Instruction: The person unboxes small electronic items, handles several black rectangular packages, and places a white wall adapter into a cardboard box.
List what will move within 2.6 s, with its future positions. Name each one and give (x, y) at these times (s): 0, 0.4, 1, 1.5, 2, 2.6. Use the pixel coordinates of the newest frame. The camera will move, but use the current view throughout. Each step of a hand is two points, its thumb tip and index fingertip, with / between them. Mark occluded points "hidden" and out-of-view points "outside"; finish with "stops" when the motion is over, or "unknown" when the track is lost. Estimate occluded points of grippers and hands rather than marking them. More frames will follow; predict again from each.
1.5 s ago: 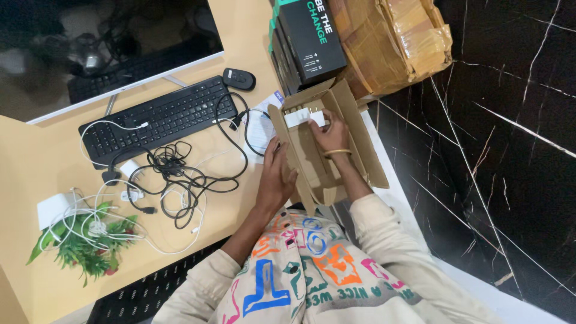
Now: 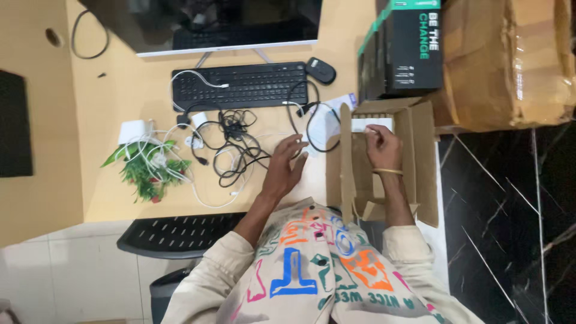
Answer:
white wall adapter: (200, 120) (200, 120) (200, 123) (274, 115) (366, 152) (357, 133)
left hand: (306, 155)/(306, 143) (190, 122)/(194, 112) (204, 128)/(192, 109) (274, 127)/(260, 110) (352, 170)/(347, 144) (340, 168)/(324, 140)
right hand: (368, 132)/(369, 127) (347, 138)/(348, 137) (347, 150)/(348, 148) (338, 152)/(341, 140) (358, 164)/(368, 146) (350, 140)/(365, 134)

